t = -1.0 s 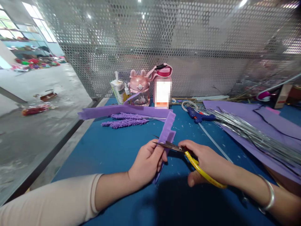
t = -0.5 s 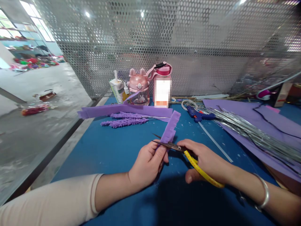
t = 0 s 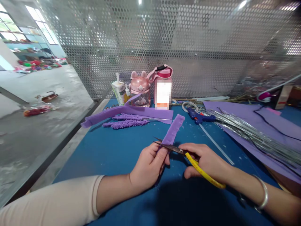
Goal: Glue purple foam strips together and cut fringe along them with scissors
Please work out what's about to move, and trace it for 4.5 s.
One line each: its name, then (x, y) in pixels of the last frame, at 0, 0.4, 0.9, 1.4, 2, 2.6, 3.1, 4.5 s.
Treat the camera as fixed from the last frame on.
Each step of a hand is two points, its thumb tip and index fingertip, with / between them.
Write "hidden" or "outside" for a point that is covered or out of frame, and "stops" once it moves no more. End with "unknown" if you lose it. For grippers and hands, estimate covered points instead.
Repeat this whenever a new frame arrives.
left hand: (166, 147)/(168, 160) (166, 146)/(168, 159) (165, 147)/(167, 159) (165, 147)/(168, 159) (168, 149)/(170, 162) (168, 151)/(171, 164) (168, 151)/(173, 158) (167, 150)/(172, 165)
right hand: (182, 178)/(178, 156) (179, 172)/(178, 158) (181, 174)/(180, 158) (185, 186)/(179, 152) (188, 189)/(177, 154) (189, 185)/(178, 158) (186, 178)/(181, 156) (192, 196)/(178, 155)

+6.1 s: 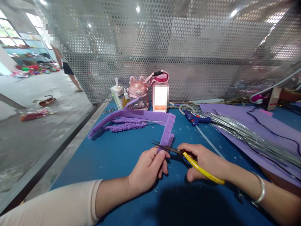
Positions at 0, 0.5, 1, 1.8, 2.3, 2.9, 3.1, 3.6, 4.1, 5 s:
left hand: (165, 151)/(169, 158) (166, 152)/(168, 168) (164, 152)/(166, 170) (165, 151)/(166, 169) (166, 154)/(169, 164) (165, 153)/(171, 162) (165, 153)/(170, 161) (166, 154)/(170, 160) (163, 150)/(168, 158) (167, 153)/(170, 162)
right hand: (184, 182)/(179, 159) (187, 192)/(177, 156) (186, 192)/(176, 158) (185, 190)/(175, 158) (187, 190)/(175, 161) (184, 182)/(178, 162) (183, 179)/(179, 162) (184, 178)/(182, 162) (185, 186)/(178, 157) (188, 191)/(177, 159)

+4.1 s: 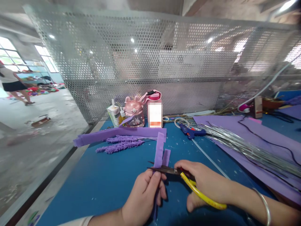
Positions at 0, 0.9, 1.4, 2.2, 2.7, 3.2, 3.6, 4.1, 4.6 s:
fringed purple foam strip: (159, 155) (161, 156) (164, 158) (164, 157) (163, 155) (160, 155) (163, 157) stops
left hand: (161, 169)/(166, 178) (165, 172)/(169, 182) (165, 175)/(169, 185) (165, 175)/(171, 183) (163, 172)/(168, 183) (163, 171)/(168, 188) (164, 173)/(169, 189) (164, 173)/(169, 198) (164, 175)/(169, 201)
right hand: (187, 212)/(177, 176) (191, 218)/(176, 178) (187, 215)/(175, 180) (184, 212)/(176, 183) (184, 203)/(179, 180) (190, 215)/(178, 174) (193, 222)/(177, 178) (196, 221)/(178, 179) (190, 218)/(177, 181)

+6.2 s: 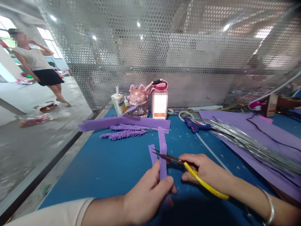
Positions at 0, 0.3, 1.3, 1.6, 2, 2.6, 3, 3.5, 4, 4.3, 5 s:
scissors with yellow and red handles: (183, 163) (184, 164) (185, 166) (185, 166) (186, 168) (185, 168) (185, 168) (184, 166) (184, 165) (184, 167) (186, 169)
fringed purple foam strip: (163, 154) (164, 149) (167, 146) (169, 147) (173, 148) (174, 149) (173, 148) (168, 146) (160, 145) (165, 145) (168, 147)
left hand: (172, 174)/(173, 172) (166, 163)/(168, 165) (166, 160)/(171, 165) (167, 163)/(174, 165) (169, 165)/(175, 170) (169, 165)/(175, 176) (168, 165)/(174, 174) (167, 165)/(172, 173) (163, 159)/(169, 169) (166, 162)/(173, 177) (169, 165)/(173, 175)
right hand: (181, 177)/(183, 171) (181, 179)/(183, 173) (190, 211)/(173, 161) (189, 209)/(172, 161) (188, 208)/(174, 170) (186, 203)/(177, 173) (184, 194)/(176, 171) (182, 186)/(174, 169) (190, 208)/(175, 163) (189, 211)/(174, 167) (191, 206)/(174, 170)

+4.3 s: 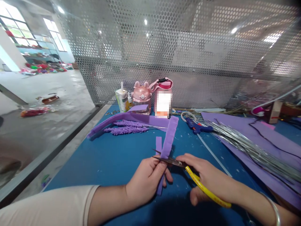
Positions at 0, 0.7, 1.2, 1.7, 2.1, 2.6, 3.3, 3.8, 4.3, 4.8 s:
scissors with yellow and red handles: (185, 166) (187, 168) (186, 167) (186, 167) (186, 166) (186, 165) (186, 167) (186, 167) (185, 167) (198, 158)
fringed purple foam strip: (168, 143) (170, 146) (171, 144) (167, 145) (169, 145) (165, 145) (168, 146) (169, 146) (166, 147) (162, 145)
left hand: (168, 160)/(173, 175) (170, 163)/(174, 172) (170, 163)/(174, 173) (169, 162)/(173, 172) (169, 161)/(173, 170) (167, 159)/(172, 166) (169, 161)/(174, 177) (169, 163)/(175, 180) (170, 163)/(175, 182) (164, 156)/(168, 165)
right hand: (189, 208)/(175, 166) (191, 203)/(175, 168) (187, 196)/(177, 172) (187, 176)/(179, 174) (192, 176)/(179, 172) (189, 204)/(179, 161) (189, 211)/(177, 164) (186, 207)/(177, 171) (183, 199)/(178, 171) (200, 170)/(190, 153)

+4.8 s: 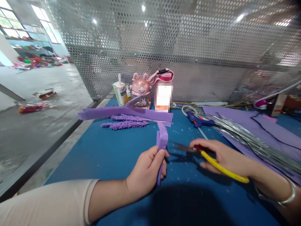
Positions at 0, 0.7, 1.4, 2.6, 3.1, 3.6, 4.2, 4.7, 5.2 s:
scissors with yellow and red handles: (199, 151) (196, 137) (203, 127) (192, 144) (199, 141) (194, 158) (188, 159) stops
fringed purple foam strip: (163, 139) (160, 141) (165, 140) (156, 132) (156, 133) (158, 135) (171, 132) (174, 132) (177, 130)
left hand: (165, 150)/(168, 159) (163, 151)/(168, 155) (167, 151)/(168, 155) (158, 136)/(161, 142) (157, 139)/(158, 147) (159, 141)/(160, 151) (166, 150)/(166, 163) stops
right hand: (201, 164)/(191, 147) (185, 147)/(187, 133) (198, 134)/(190, 128) (188, 153)/(184, 142) (198, 152)/(188, 143) (200, 180)/(191, 157) (187, 193)/(180, 160) (185, 185)/(181, 164) (183, 180)/(184, 167)

